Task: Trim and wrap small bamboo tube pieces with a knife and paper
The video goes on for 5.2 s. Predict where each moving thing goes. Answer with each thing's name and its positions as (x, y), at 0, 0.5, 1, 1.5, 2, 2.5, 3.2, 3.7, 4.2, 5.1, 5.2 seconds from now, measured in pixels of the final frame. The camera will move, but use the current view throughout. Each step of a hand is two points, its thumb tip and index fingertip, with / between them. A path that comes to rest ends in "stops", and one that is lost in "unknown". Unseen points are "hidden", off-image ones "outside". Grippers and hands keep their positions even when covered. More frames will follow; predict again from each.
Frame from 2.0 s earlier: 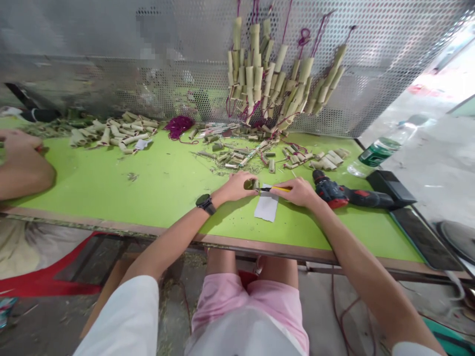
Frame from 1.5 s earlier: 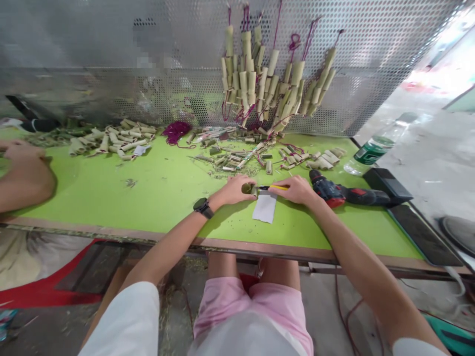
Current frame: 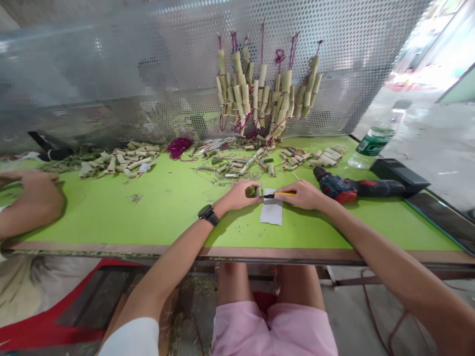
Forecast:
yellow and black utility knife: (281, 194) (280, 190) (280, 194) (281, 190) (302, 179) (303, 180) (300, 184) (287, 173) (283, 195) stops
short green bamboo tube: (259, 192) (259, 192) (259, 192) (259, 194) (267, 200) (270, 202) (279, 215) (265, 199) (262, 195) stops
left hand: (264, 200)/(260, 189) (261, 201)/(259, 183) (262, 203)/(259, 181) (262, 203)/(259, 181) (272, 208)/(269, 196) (274, 210)/(280, 192) (282, 226)/(294, 201) (268, 208)/(269, 194) (266, 203)/(266, 189) (266, 200)/(262, 188) (266, 202)/(261, 191)
right hand: (274, 194)/(274, 196) (274, 189)/(275, 188) (274, 193)/(274, 195) (278, 189)/(277, 190) (293, 160)/(287, 171) (297, 159)/(291, 167) (292, 160)/(284, 173) (285, 175)/(282, 183) (277, 199)/(276, 196) stops

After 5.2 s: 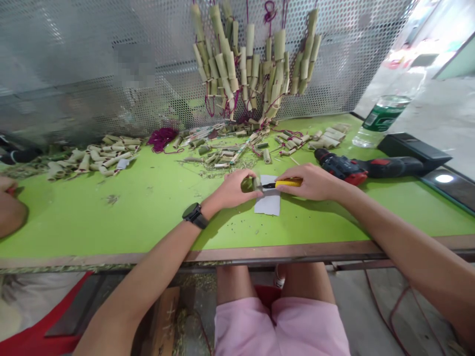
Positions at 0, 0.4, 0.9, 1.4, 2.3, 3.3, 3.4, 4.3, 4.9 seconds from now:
left hand: (263, 192)/(256, 181) (260, 195)/(253, 182) (260, 194)/(254, 181) (262, 195)/(256, 183) (263, 195)/(256, 181) (263, 197)/(255, 174) (263, 195)/(254, 180) (265, 198)/(259, 174) (264, 196)/(252, 170)
right hand: (277, 186)/(275, 185) (276, 188)/(271, 190) (273, 183)/(271, 181) (276, 184)/(273, 184) (276, 183)/(274, 185) (279, 176)/(279, 178) unknown

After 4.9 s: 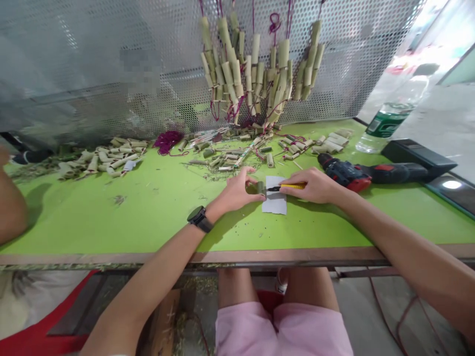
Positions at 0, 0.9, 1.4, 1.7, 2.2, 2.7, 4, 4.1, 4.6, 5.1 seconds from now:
right hand: (280, 188)/(278, 189) (278, 190)/(275, 191) (277, 190)/(274, 192) (281, 183)/(282, 184) (277, 189)/(274, 190) (280, 187)/(277, 188) (274, 188)/(275, 188) (277, 184)/(280, 184) (278, 189)/(277, 191) (282, 181)/(286, 184)

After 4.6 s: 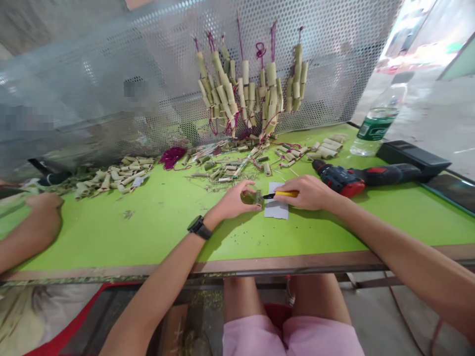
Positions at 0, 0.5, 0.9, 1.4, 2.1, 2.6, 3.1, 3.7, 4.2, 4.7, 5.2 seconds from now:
yellow and black utility knife: (281, 195) (287, 187) (281, 197) (283, 190) (282, 195) (281, 193) (281, 194) (283, 189) (280, 192) stops
right hand: (275, 197)/(275, 199) (278, 188)/(284, 191) (273, 200)/(274, 201) (277, 191)/(278, 193) (275, 198)/(275, 198) (274, 196)/(275, 198) (274, 195)/(276, 197) (276, 191)/(279, 191) (273, 193)/(275, 193) stops

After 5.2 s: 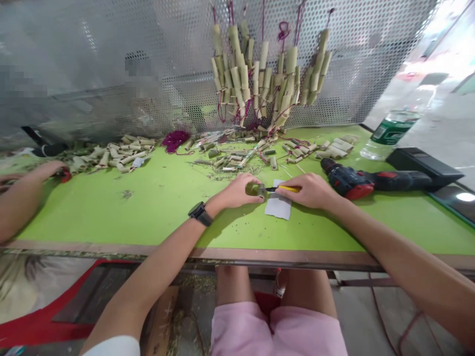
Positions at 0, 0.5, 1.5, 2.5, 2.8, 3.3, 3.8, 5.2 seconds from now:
left hand: (266, 202)/(261, 188) (265, 203)/(257, 191) (266, 202)/(262, 188) (267, 203)/(262, 188) (265, 200)/(260, 187) (266, 202)/(260, 181) (267, 203)/(259, 173) (267, 203)/(258, 172)

